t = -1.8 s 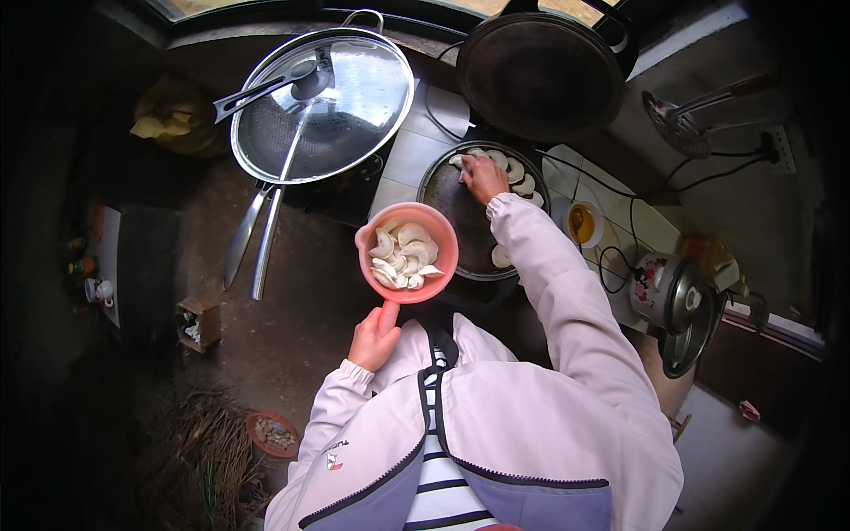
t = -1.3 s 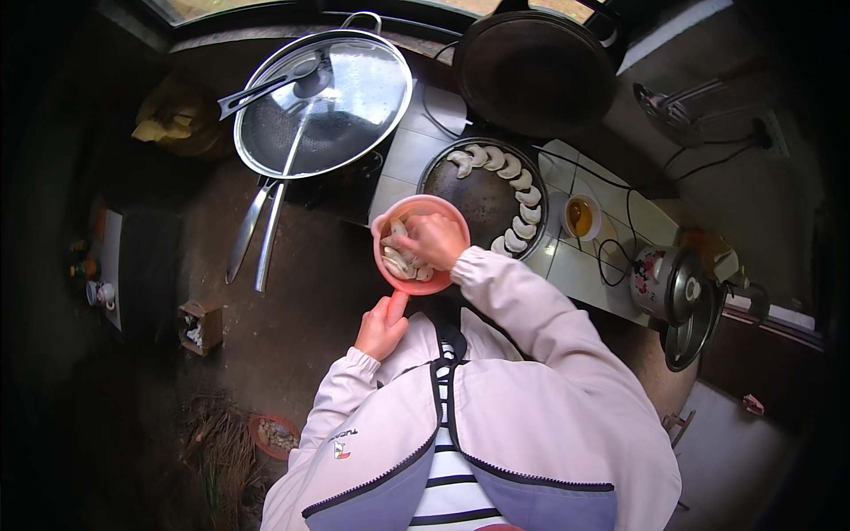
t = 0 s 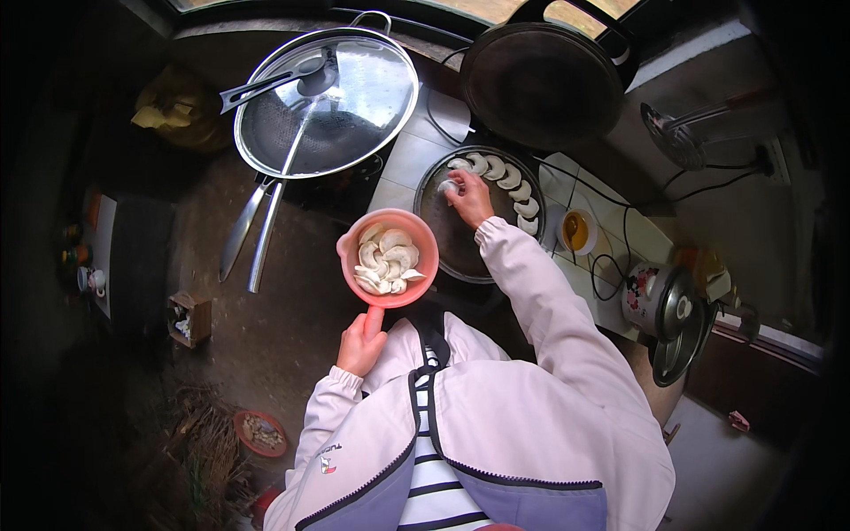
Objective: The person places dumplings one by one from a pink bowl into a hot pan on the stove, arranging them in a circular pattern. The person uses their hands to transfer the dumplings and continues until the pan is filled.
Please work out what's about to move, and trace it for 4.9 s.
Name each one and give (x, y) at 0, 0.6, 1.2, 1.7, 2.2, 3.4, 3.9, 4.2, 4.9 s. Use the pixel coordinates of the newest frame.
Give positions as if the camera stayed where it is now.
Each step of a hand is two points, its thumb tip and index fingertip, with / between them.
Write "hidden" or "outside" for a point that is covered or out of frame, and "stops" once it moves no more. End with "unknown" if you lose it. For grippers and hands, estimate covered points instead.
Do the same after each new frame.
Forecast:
pink bowl with handle: (389, 258) (388, 258) (388, 260) (390, 260) (408, 254) (394, 258) (381, 265) (383, 263) (388, 263)
white crescent dumpling: hidden hidden hidden hidden hidden (452, 203) (435, 196) stops
right hand: (447, 191)/(448, 176) (453, 187)/(457, 177) (447, 183)/(450, 177) (460, 173)/(461, 167) (405, 267)/(402, 253) (457, 208)/(453, 205) (441, 203)/(447, 198) stops

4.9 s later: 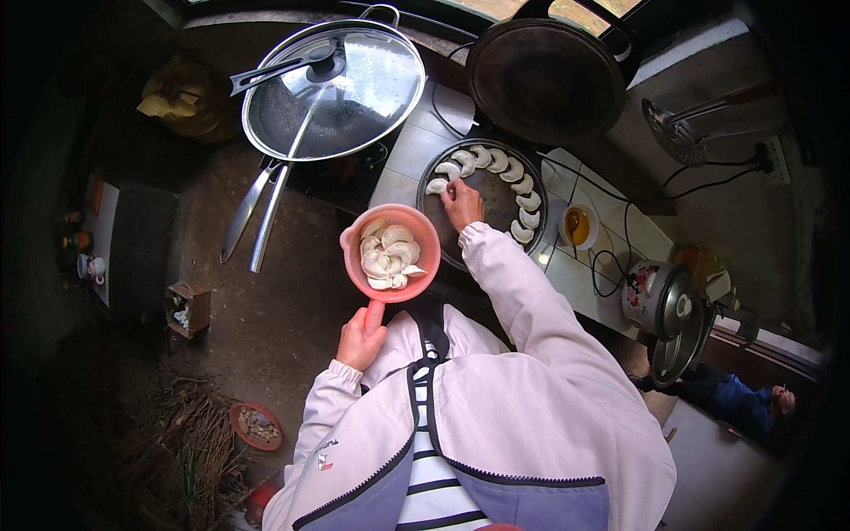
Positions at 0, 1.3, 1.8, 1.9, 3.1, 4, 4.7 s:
pink bowl with handle: (392, 252) (393, 247) (383, 254) (383, 254) (400, 254) (413, 254) (410, 254)
white crescent dumpling: hidden (465, 222) (436, 204) stops
right hand: (442, 192)/(450, 189) (467, 223)/(462, 217) (437, 207)/(442, 201) (436, 207)/(441, 201) (405, 287)/(403, 280) (450, 253)/(440, 246) (446, 274)/(447, 246)

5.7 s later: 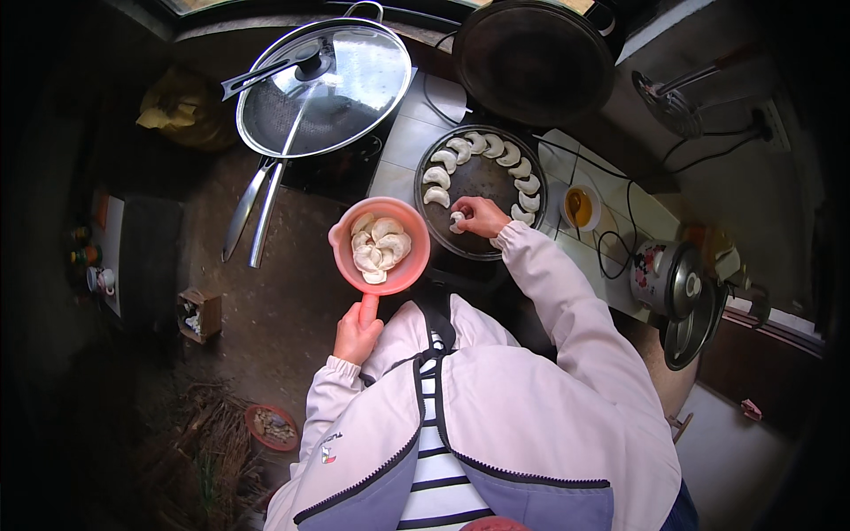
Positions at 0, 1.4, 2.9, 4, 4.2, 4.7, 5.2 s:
white crescent dumpling: (457, 222) (441, 215) hidden (442, 215) stops
white crescent dumpling: hidden hidden hidden (475, 225) (470, 222) (462, 219) (458, 223)
right hand: (457, 226)/(454, 211) (443, 224)/(449, 211) (439, 233)/(438, 226) (482, 224)/(485, 221) (473, 224)/(480, 219) (462, 225)/(470, 220) (459, 229)/(467, 225)

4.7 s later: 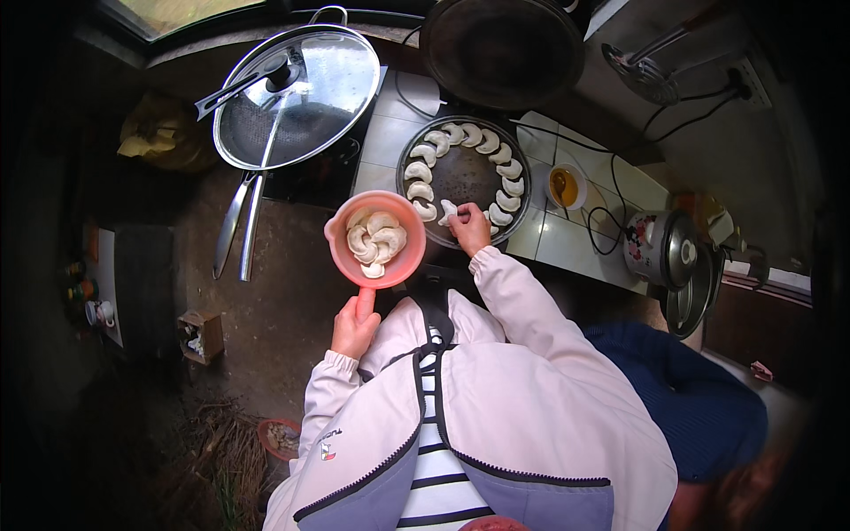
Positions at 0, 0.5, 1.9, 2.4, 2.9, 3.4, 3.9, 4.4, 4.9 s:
pink bowl with handle: (376, 239) (377, 238) (394, 249) (398, 247) (390, 237) (392, 234) (384, 233) (380, 238) (381, 243)
white crescent dumpling: hidden hidden hidden hidden (459, 221) (482, 215) (495, 199) (484, 175) (459, 167)
right hand: (448, 217)/(455, 211) (445, 221)/(453, 217) (402, 251)/(402, 239) (405, 254)/(407, 241) (459, 220)/(461, 218) (479, 219)/(484, 215) (489, 203)/(494, 198) (480, 176)/(483, 172) (459, 165)/(467, 162)

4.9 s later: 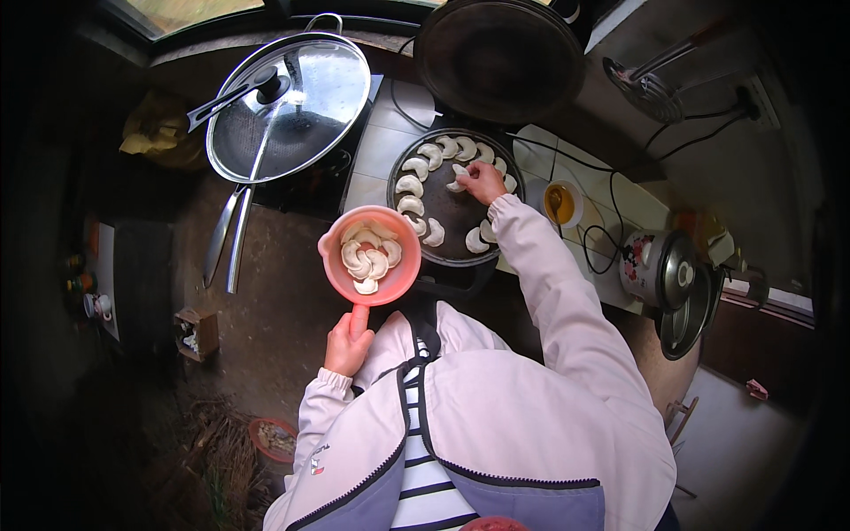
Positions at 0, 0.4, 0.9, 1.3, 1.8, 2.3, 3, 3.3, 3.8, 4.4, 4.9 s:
white crescent dumpling: (475, 242) (475, 242) (475, 242) (475, 242) (475, 242) (474, 240) (462, 239) stops
right hand: (457, 177)/(466, 175) (450, 173)/(459, 174) (452, 178)/(461, 168) (451, 180)/(457, 170) (495, 209)/(498, 205) (475, 249)/(480, 240) (462, 246)/(467, 239) (458, 244)/(461, 238) (490, 239)/(492, 230) (481, 246)/(483, 237) (500, 228)/(499, 215)

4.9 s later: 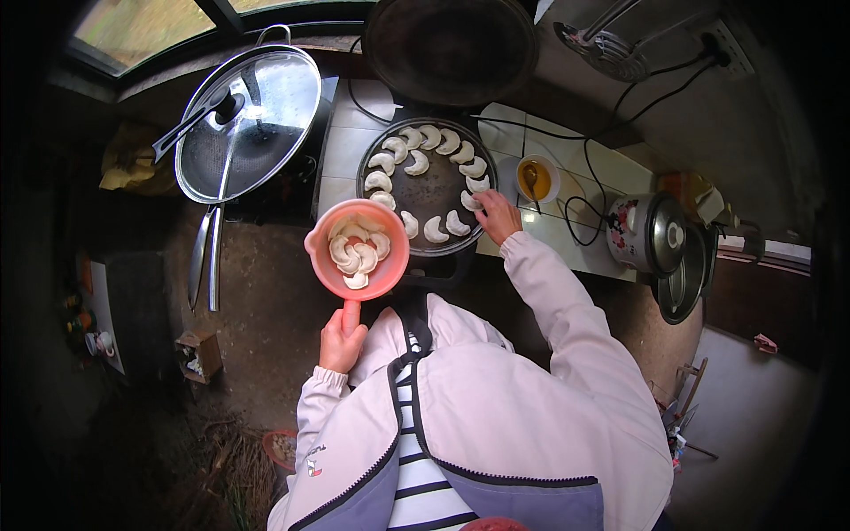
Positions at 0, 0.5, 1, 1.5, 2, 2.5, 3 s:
pink bowl with handle: (359, 250) (359, 249) (357, 247) (358, 247) (358, 248) (357, 245) (335, 248)
right hand: (477, 212)/(476, 199) (475, 218)/(472, 207) (480, 194)/(480, 184) (478, 196)/(477, 187) (478, 175)/(477, 166) (472, 183)/(471, 174) (434, 225)/(436, 219)

